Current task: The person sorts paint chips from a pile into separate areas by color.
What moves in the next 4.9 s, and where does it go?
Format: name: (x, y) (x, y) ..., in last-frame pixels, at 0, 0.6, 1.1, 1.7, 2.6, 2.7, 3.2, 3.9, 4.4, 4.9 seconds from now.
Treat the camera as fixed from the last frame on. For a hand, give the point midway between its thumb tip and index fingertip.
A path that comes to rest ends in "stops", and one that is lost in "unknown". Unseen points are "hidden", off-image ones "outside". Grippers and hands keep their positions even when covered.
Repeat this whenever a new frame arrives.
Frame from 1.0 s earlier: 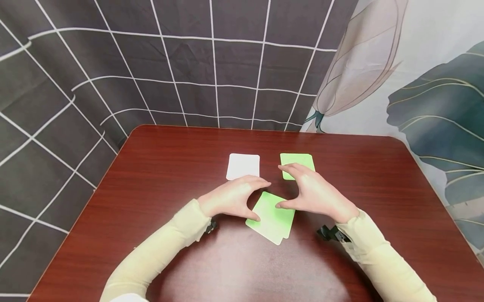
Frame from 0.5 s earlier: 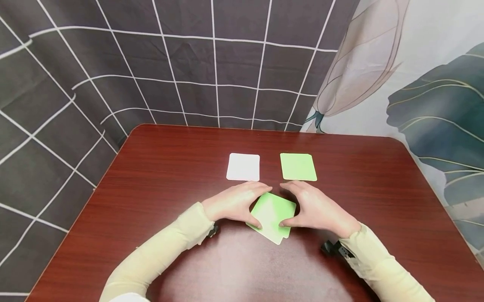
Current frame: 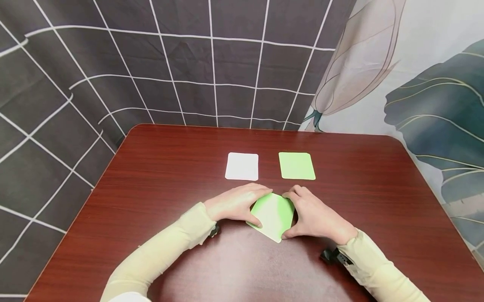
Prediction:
green square paint chip: (274, 214) (273, 214) (275, 210) (275, 211) (293, 171) (298, 163) (300, 163) (299, 165) stops
left hand: (270, 209) (272, 209) (273, 205) (273, 207) (289, 171) (294, 162) (296, 161) (297, 162) (296, 158) (289, 174)
right hand: (286, 218) (288, 217) (288, 212) (288, 214) (304, 174) (309, 166) (309, 163) (306, 163) (307, 159) (297, 174)

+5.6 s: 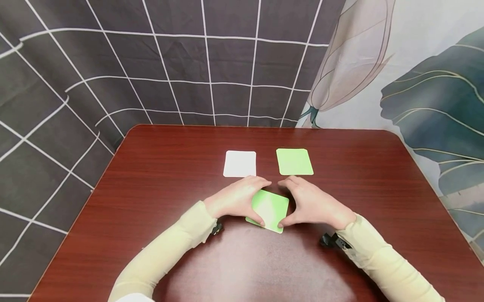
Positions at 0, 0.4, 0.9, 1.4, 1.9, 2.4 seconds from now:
green square paint chip: (268, 211) (268, 210) (268, 211) (272, 203) (289, 157) (294, 149)
left hand: (271, 204) (268, 208) (269, 208) (271, 201) (284, 157) (291, 148)
right hand: (283, 206) (281, 216) (280, 215) (284, 206) (301, 158) (307, 148)

